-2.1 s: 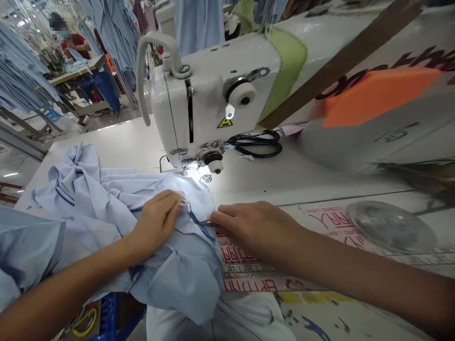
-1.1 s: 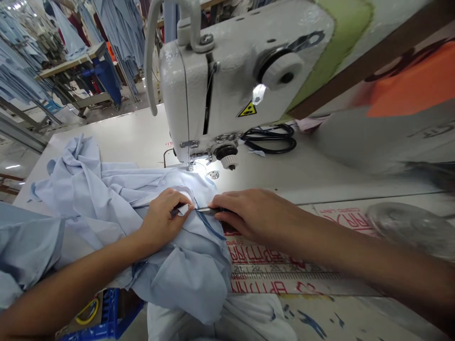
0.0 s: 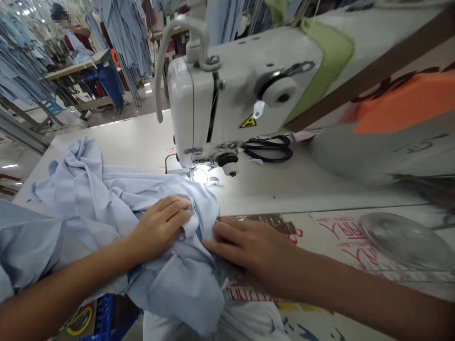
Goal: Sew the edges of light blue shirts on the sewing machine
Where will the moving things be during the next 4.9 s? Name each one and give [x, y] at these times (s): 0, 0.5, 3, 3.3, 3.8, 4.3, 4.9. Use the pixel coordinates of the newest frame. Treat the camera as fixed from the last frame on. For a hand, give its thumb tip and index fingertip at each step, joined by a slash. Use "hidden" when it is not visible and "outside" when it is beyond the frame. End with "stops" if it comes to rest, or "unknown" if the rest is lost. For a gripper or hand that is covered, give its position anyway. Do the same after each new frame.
light blue shirt: [132, 213] [132, 231] [126, 202] stops
light blue collar piece with dark piping: hidden hidden outside [207, 195] [193, 224] [188, 269] [188, 268]
small dark-handled scissors: [210, 230] [209, 243] hidden [297, 244] [322, 257] [287, 287] [218, 213]
left hand: [185, 224]/[197, 220] [178, 183]/[177, 189] outside [203, 215]/[173, 221] [123, 199]/[123, 207] [139, 205]/[150, 202] [162, 230]/[173, 230]
right hand: [230, 242]/[208, 237] [226, 246]/[190, 240] [186, 314]/[169, 285] [225, 248]/[231, 239] [281, 276]/[266, 234] [232, 299]/[224, 273] [184, 229]/[199, 224]

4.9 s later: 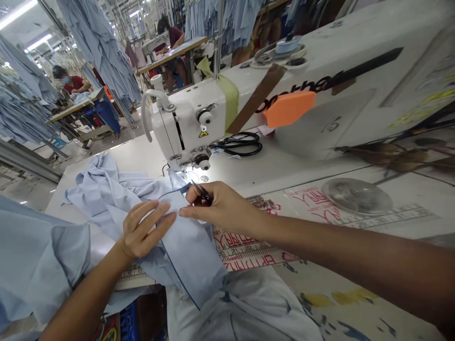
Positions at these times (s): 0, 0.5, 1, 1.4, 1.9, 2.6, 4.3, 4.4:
light blue shirt: [124, 204] [124, 204] [124, 204] [124, 204] [124, 204] [124, 204] hidden [136, 236]
light blue collar piece with dark piping: [188, 242] [244, 148] [197, 276] [190, 254] [199, 241] [156, 312] [186, 254] [185, 232]
small dark-handled scissors: [202, 197] [207, 204] [210, 210] [212, 213] [210, 213] [256, 283] hidden hidden
left hand: [166, 220]/[174, 217] [253, 284]/[249, 264] [171, 221]/[171, 224] [174, 240]/[187, 230] [183, 226]/[190, 219] [132, 272]/[136, 271] unknown

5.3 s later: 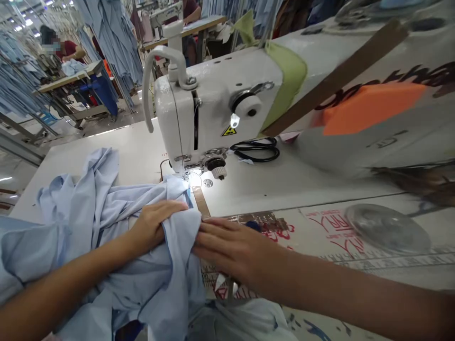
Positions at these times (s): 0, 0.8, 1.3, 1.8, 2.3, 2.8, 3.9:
light blue shirt: [117, 227] [114, 214] [119, 215] [119, 214] [118, 216] [120, 212] [120, 235]
light blue collar piece with dark piping: [185, 260] [191, 239] [181, 237] [190, 242] [191, 236] [189, 232] [193, 244]
small dark-handled scissors: [229, 280] [220, 228] [207, 230] [203, 226] [213, 244] [213, 245] [207, 218]
left hand: [178, 220]/[190, 211] [180, 201]/[187, 199] [173, 194]/[180, 189] [180, 198]/[189, 196] [187, 199]/[191, 194] [186, 197]/[192, 192] [180, 190]/[167, 179]
right hand: [211, 254]/[195, 249] [218, 216]/[205, 207] [207, 209]/[198, 208] [210, 207]/[201, 207] [207, 218]/[195, 220] [207, 223]/[196, 226] [209, 203]/[191, 195]

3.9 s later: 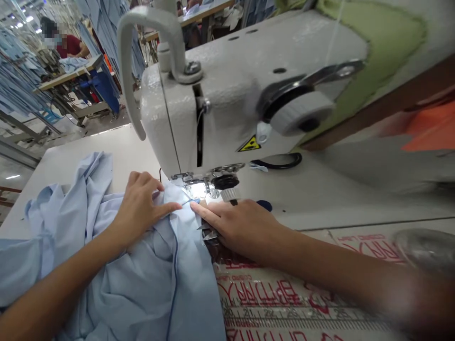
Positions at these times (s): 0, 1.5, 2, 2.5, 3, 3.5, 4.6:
light blue shirt: [114, 251] [112, 230] [112, 227] [116, 226] [110, 229] [102, 234] [107, 241]
light blue collar piece with dark piping: [196, 270] [196, 268] [195, 268] [195, 273] [194, 263] [193, 275] [194, 283]
small dark-handled scissors: [213, 237] [215, 229] [215, 229] [213, 234] [213, 232] [214, 222] hidden
left hand: [181, 202]/[167, 188] [185, 212]/[195, 204] [185, 211]/[195, 204] [185, 213]/[197, 204] [183, 208]/[193, 201] [178, 224]/[195, 211] [186, 253]/[197, 242]

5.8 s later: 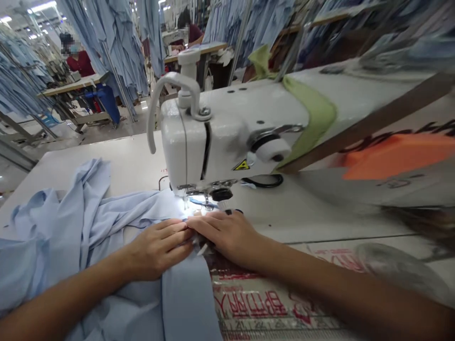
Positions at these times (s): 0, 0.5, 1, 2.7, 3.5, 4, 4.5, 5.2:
light blue shirt: [107, 237] [107, 245] [114, 237] stops
light blue collar piece with dark piping: [188, 284] [191, 293] [195, 292] [199, 283] [200, 287] stops
small dark-handled scissors: [206, 246] [207, 241] [205, 243] [201, 203] hidden hidden hidden [204, 208]
left hand: [185, 252]/[195, 247] [187, 257]/[193, 254] [187, 247]/[195, 246] [183, 224]/[192, 212] [181, 221]/[188, 211] [181, 222]/[188, 212] [180, 221]/[188, 215] [179, 219]/[185, 208]
right hand: [201, 229]/[192, 227] [198, 225]/[191, 223] [201, 224]/[193, 223] [214, 200]/[206, 201] unknown

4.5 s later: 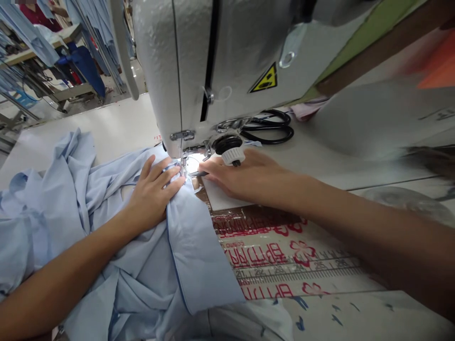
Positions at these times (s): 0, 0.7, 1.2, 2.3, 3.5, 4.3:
light blue shirt: [107, 208] [106, 210] [99, 206] [94, 210] [101, 211] [101, 211]
light blue collar piece with dark piping: [199, 248] [201, 249] [196, 247] [203, 266] [204, 255] [216, 265]
small dark-handled scissors: hidden [202, 173] [198, 173] [205, 206] [219, 222] [215, 211]
left hand: [176, 188]/[185, 182] [175, 186]/[182, 175] [175, 185]/[182, 176] [189, 209]/[178, 218] [174, 190]/[178, 194] [193, 216]/[187, 218]

